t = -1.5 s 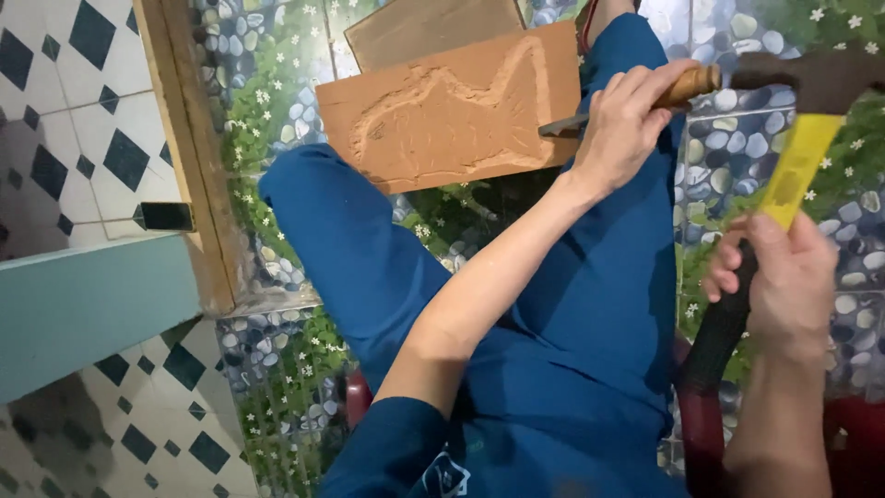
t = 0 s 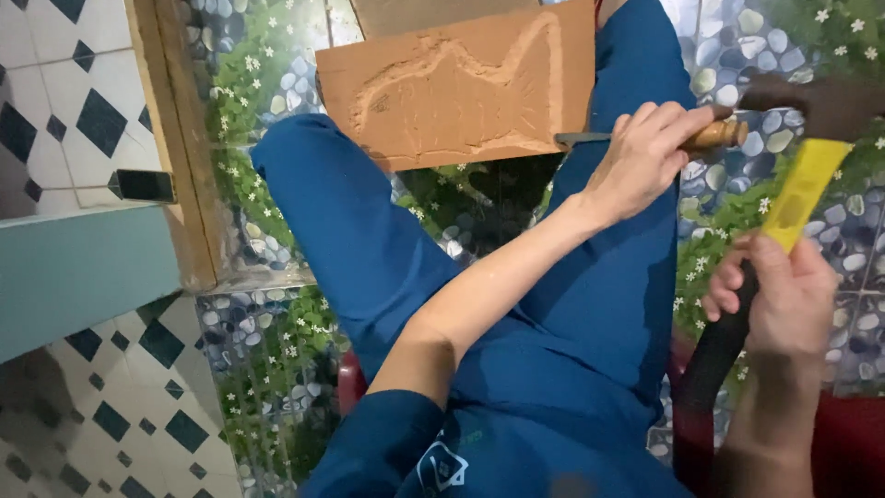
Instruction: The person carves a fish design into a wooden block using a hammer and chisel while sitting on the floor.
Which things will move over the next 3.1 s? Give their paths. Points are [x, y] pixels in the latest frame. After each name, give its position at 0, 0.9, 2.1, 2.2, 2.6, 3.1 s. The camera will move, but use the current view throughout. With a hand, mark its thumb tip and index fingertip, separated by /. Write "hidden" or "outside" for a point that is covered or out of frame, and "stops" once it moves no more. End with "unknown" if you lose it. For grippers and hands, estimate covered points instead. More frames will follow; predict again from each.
claw hammer with yellow and black handle: [785, 221] [785, 235] [771, 253] [758, 245] [640, 193] [610, 101]
chisel with wooden handle: [653, 136] [653, 144] [494, 48] [475, 51] [415, 59] [390, 74]
left hand: [680, 149]/[712, 115] [681, 153]/[711, 120] [572, 59]/[592, 51] unknown
right hand: [755, 232]/[738, 245] [754, 240]/[738, 255] [741, 261]/[729, 272] [729, 255]/[719, 264] [604, 195]/[615, 191] [581, 109]/[587, 108]

